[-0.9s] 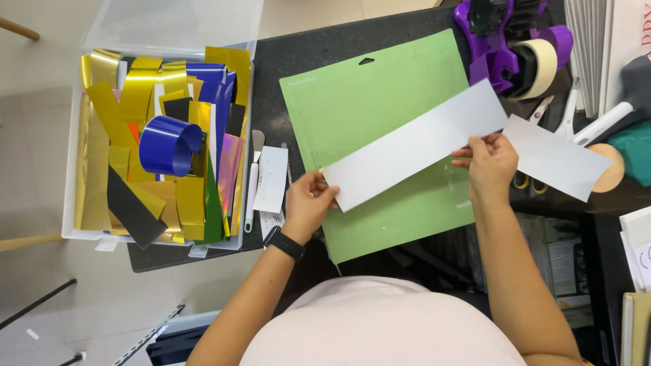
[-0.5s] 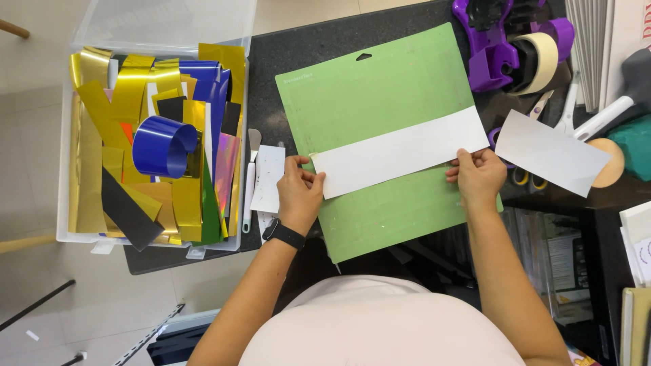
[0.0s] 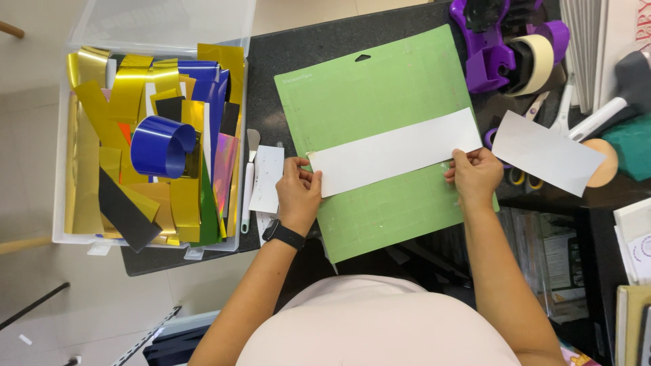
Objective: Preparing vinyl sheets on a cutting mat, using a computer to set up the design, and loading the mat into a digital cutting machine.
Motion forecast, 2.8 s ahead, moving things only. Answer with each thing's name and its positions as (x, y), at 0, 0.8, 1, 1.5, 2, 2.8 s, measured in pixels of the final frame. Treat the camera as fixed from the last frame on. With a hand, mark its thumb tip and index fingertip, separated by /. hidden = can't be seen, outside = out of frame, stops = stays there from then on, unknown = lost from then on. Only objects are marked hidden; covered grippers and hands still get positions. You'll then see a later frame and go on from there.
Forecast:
short white vinyl sheet: (548, 154) (548, 154) (548, 154) (548, 154) (548, 154) (496, 145)
left hand: (316, 173)/(306, 166) (319, 177)/(324, 166) (347, 182)/(353, 162) (346, 187)/(334, 153) (351, 187)/(328, 153) (378, 195)/(363, 155)
right hand: (456, 151)/(459, 156) (453, 154)/(465, 157) (355, 179)/(359, 156) (417, 149)/(442, 117) (402, 187)/(405, 168) (461, 168)/(454, 152)

